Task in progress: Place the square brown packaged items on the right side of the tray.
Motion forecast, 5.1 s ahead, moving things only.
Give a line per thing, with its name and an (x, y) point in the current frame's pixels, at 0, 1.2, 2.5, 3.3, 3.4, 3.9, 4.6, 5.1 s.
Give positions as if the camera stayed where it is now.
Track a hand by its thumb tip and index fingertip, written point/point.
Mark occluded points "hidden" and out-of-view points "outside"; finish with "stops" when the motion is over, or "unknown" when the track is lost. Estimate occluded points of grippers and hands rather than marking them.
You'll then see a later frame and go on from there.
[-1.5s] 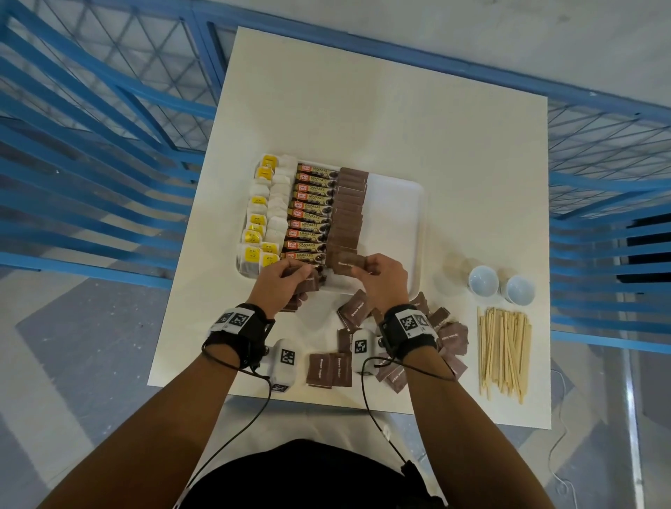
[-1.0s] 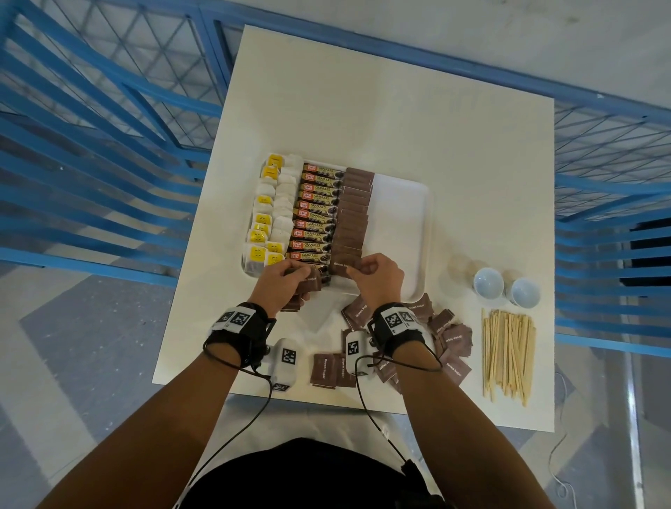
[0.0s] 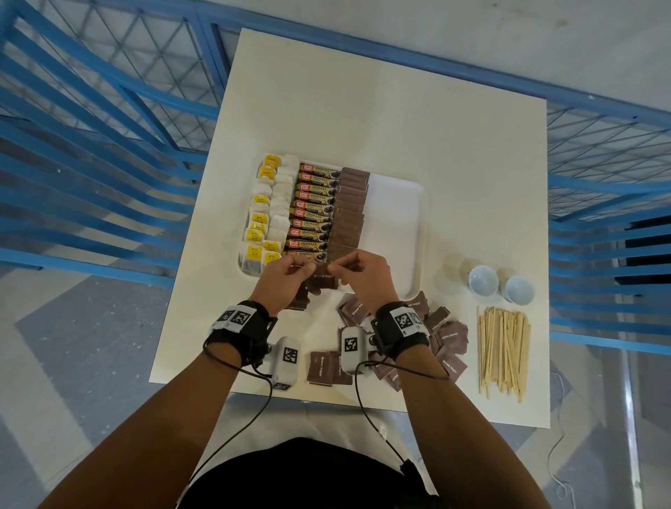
square brown packet: (325, 278) (341, 273) (340, 264) (340, 264) (340, 264) hidden hidden hidden
square brown packet: (299, 299) (302, 299) (310, 284) (327, 287) (329, 286) (340, 278) stops
bunch of brown packets: (328, 368) (328, 368) (328, 368) (328, 368) (328, 368) (328, 368) (328, 368) (343, 365)
left hand: (312, 266)/(312, 265) (302, 287)/(305, 273) (301, 264)/(310, 261) (309, 279)/(311, 279) (305, 280)/(308, 280) (301, 282)/(303, 284) (327, 295)/(327, 293) (338, 382)/(348, 337)
right hand: (330, 267)/(336, 266) (348, 273)/(353, 273) (330, 274)/(328, 278) (338, 278)/(335, 276) (343, 279)/(341, 276) (348, 275)/(349, 271) (372, 290)/(370, 286) (382, 371)/(377, 341)

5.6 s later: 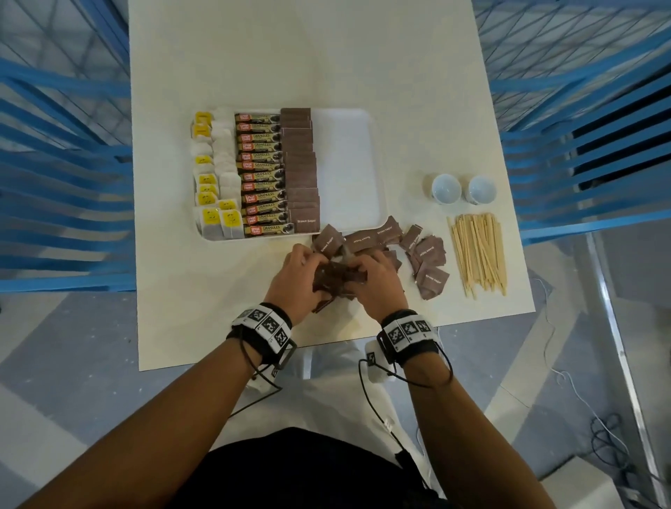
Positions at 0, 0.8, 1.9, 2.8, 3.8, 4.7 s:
bunch of brown packets: (335, 279) (327, 236) (312, 176) (285, 163) (272, 155) (280, 156)
square brown packet: hidden hidden (338, 181) (316, 154) (327, 111) (324, 102)
left hand: (328, 296)/(324, 265) (312, 217)/(308, 227) (324, 177)/(318, 171) (298, 165)/(298, 161) (285, 154)/(287, 157) (292, 160)/(291, 154)
right hand: (349, 287)/(348, 266) (357, 220)/(354, 206) (338, 169)/(338, 171) (336, 150)/(327, 159) (334, 121)/(338, 121) (315, 136)/(312, 136)

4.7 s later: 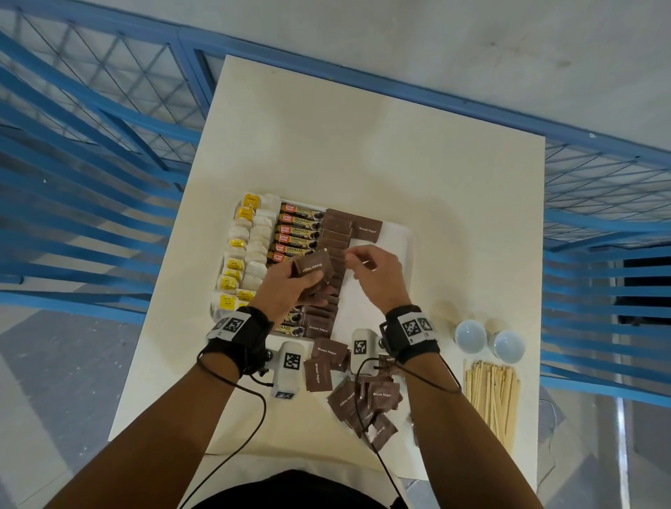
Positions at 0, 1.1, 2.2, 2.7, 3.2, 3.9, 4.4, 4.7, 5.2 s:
bunch of brown packets: (308, 275) (304, 276) (294, 279) (299, 278) (305, 277) (302, 274) (300, 276) (300, 282) (299, 285)
square brown packet: (313, 265) (331, 264) (367, 234) (366, 233) (364, 233) (364, 233) hidden hidden hidden
square brown packet: hidden hidden hidden hidden (312, 276) (324, 270) (356, 251) (365, 243) (363, 239)
left hand: (320, 275)/(322, 265) (321, 270)/(317, 265) (304, 272)/(307, 270) (305, 279)/(311, 268) (320, 282)/(312, 273) (314, 269)/(311, 267) (296, 254)/(307, 263) (298, 262)/(307, 269) (298, 265)/(306, 273)
right hand: (350, 255)/(347, 254) (346, 253)/(346, 253) (375, 236)/(379, 237) (370, 233)/(378, 236) (345, 249)/(343, 249) (327, 267)/(335, 269) (360, 248)/(365, 251) (370, 239)/(377, 246) (368, 234)/(384, 235)

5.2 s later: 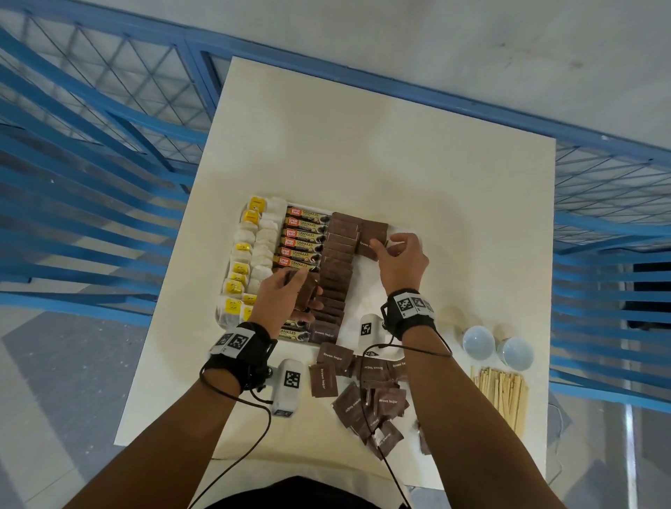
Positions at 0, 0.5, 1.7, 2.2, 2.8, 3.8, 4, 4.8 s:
square brown packet: hidden hidden (328, 274) (334, 280) (374, 254) (369, 253) stops
square brown packet: hidden hidden hidden hidden hidden (309, 281) (314, 280) (328, 277)
left hand: (304, 270)/(312, 278) (306, 272)/(313, 278) (312, 269)/(317, 271) (320, 267)/(319, 270) (306, 266)/(315, 274) (310, 288)/(315, 281) (315, 292)/(317, 281) (312, 268)/(319, 270)
right hand: (375, 238)/(391, 239) (370, 251)/(384, 254) (340, 266)/(341, 263) (346, 270)/(348, 267) (381, 254)/(386, 255) (380, 251)/(388, 256) (380, 257)/(379, 256) (333, 279)/(338, 279)

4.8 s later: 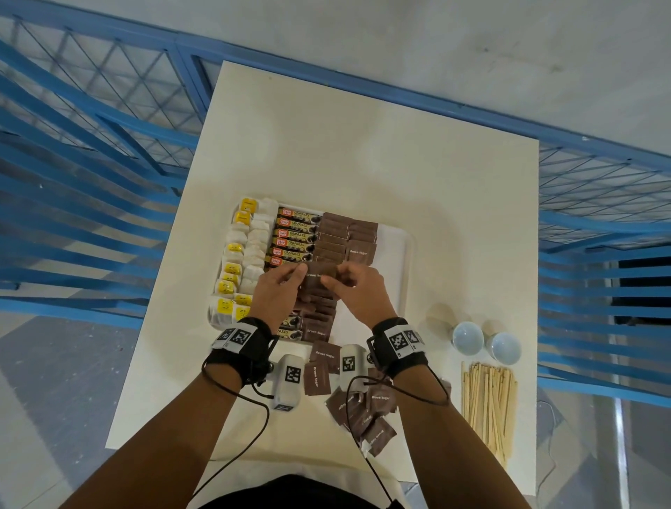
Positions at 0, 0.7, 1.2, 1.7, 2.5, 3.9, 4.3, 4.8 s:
square brown packet: (320, 276) (360, 258) stops
bunch of brown packets: hidden hidden hidden (325, 364) (338, 368) (329, 381) (337, 359) (329, 333)
square brown packet: hidden hidden hidden hidden hidden (368, 371) (364, 348) (357, 326)
left hand: (304, 267)/(310, 269) (302, 277)/(310, 281) (302, 277)/(309, 280) (302, 281)/(311, 282) (328, 397)/(332, 363) (332, 388)/(327, 372) (337, 335)/(338, 327) (343, 325)/(342, 307)
right hand: (324, 277)/(329, 278) (366, 261)/(373, 263) (363, 258)/(371, 266) (373, 268)/(372, 275) (358, 391)/(361, 370) (374, 363)/(371, 360) (376, 336)/(370, 330) (356, 327)/(364, 322)

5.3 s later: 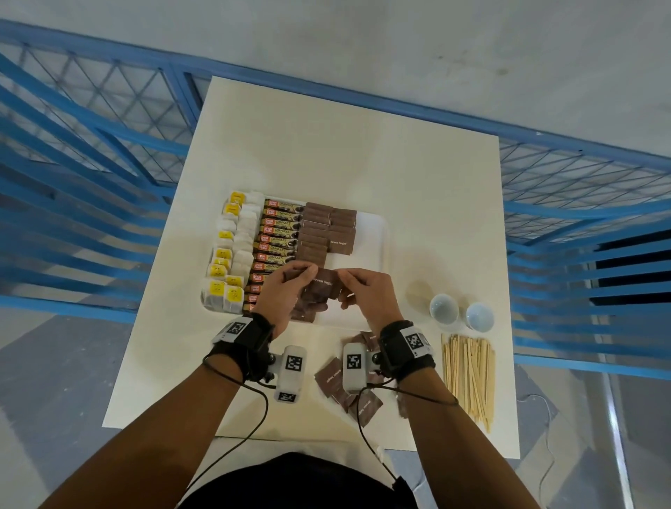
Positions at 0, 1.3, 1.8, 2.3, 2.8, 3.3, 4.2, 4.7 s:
bunch of brown packets: (304, 285) (291, 275) (290, 270) (289, 282) (285, 288) (286, 283) (292, 274) (288, 287)
square brown packet: (325, 283) (341, 248) (340, 242) (340, 242) hidden hidden hidden hidden
square brown packet: hidden hidden (308, 263) (311, 273) (341, 257) (339, 256) stops
left hand: (314, 269)/(316, 269) (298, 273)/(299, 264) (303, 273)/(302, 258) (300, 264)/(299, 266) (294, 272)/(296, 269) (289, 291)/(298, 273) (309, 278)/(303, 267) (292, 264)/(296, 268)
right hand: (343, 274)/(337, 276) (346, 249)/(356, 246) (326, 255)/(325, 259) (321, 262)/(324, 263) (344, 257)/(351, 260) (341, 254)/(350, 258) (316, 268)/(316, 268) (313, 279)/(317, 276)

